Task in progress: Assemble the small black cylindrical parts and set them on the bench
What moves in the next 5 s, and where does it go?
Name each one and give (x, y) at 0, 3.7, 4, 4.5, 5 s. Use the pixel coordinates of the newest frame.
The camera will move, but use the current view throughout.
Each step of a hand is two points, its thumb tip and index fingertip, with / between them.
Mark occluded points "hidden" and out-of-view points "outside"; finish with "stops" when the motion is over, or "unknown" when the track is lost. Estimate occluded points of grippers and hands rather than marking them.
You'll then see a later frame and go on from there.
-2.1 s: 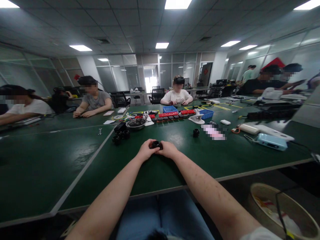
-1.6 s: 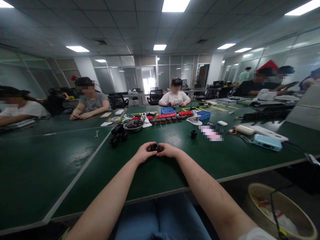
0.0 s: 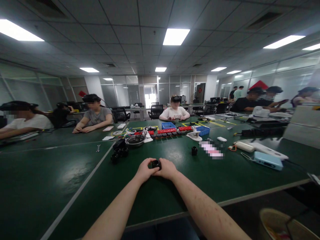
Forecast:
right hand: (153, 173)/(158, 164) (161, 174)/(157, 165) stops

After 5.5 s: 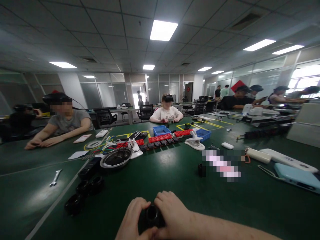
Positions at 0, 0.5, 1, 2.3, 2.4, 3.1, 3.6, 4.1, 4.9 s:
left hand: (153, 227)/(153, 209) (153, 231)/(159, 207) (153, 230)/(158, 207) (153, 230)/(158, 206) (153, 231)/(158, 208) (152, 226)/(156, 204) stops
right hand: outside/(156, 212) (162, 238)/(155, 217) (163, 236)/(157, 217) (163, 235)/(160, 218) (161, 236)/(160, 218) (159, 235)/(158, 215) (161, 235)/(155, 212) outside/(155, 209) (160, 235)/(155, 213)

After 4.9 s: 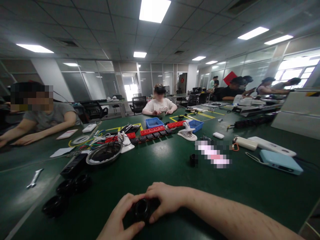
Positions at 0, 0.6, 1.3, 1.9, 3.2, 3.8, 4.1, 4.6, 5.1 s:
left hand: (141, 219)/(145, 197) (142, 219)/(144, 199) (141, 218)/(144, 198) (141, 214)/(144, 195) (139, 212)/(142, 190) (140, 212)/(141, 195) (139, 212)/(142, 195) (139, 213)/(143, 193) (141, 217)/(143, 200)
right hand: (149, 229)/(145, 207) (147, 236)/(144, 206) (150, 229)/(147, 208) (144, 233)/(143, 202) (144, 228)/(144, 200) (142, 231)/(147, 200) (149, 221)/(147, 205) (148, 224)/(144, 201) (142, 234)/(147, 202)

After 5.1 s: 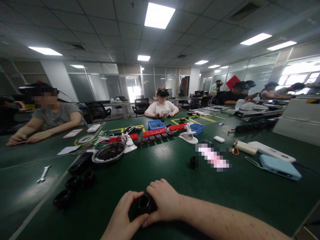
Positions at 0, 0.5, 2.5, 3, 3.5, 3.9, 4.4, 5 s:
right hand: (144, 228)/(148, 199) (144, 228)/(150, 204) (144, 224)/(148, 201) (151, 219)/(149, 206) (147, 225)/(145, 199) (141, 229)/(149, 201) (150, 221)/(150, 205) (152, 220)/(148, 204)

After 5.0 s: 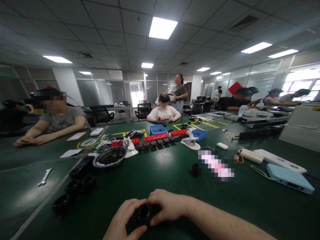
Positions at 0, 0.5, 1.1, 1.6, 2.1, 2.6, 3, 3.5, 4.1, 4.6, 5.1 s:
left hand: (142, 224)/(147, 203) (144, 223)/(147, 202) (141, 229)/(145, 208) (142, 227)/(145, 206) (142, 231)/(148, 205) (141, 230)/(144, 209) (143, 226)/(144, 208) (144, 225)/(147, 207) (143, 223)/(147, 204) (143, 222)/(146, 200) (143, 224)/(144, 207)
right hand: (152, 232)/(148, 213) outside/(144, 209) outside/(148, 212) (144, 234)/(149, 212) (152, 232)/(146, 216) outside/(142, 211) (142, 239)/(148, 211) (150, 230)/(149, 215) (152, 232)/(148, 215) outside/(143, 207) (141, 237)/(148, 210)

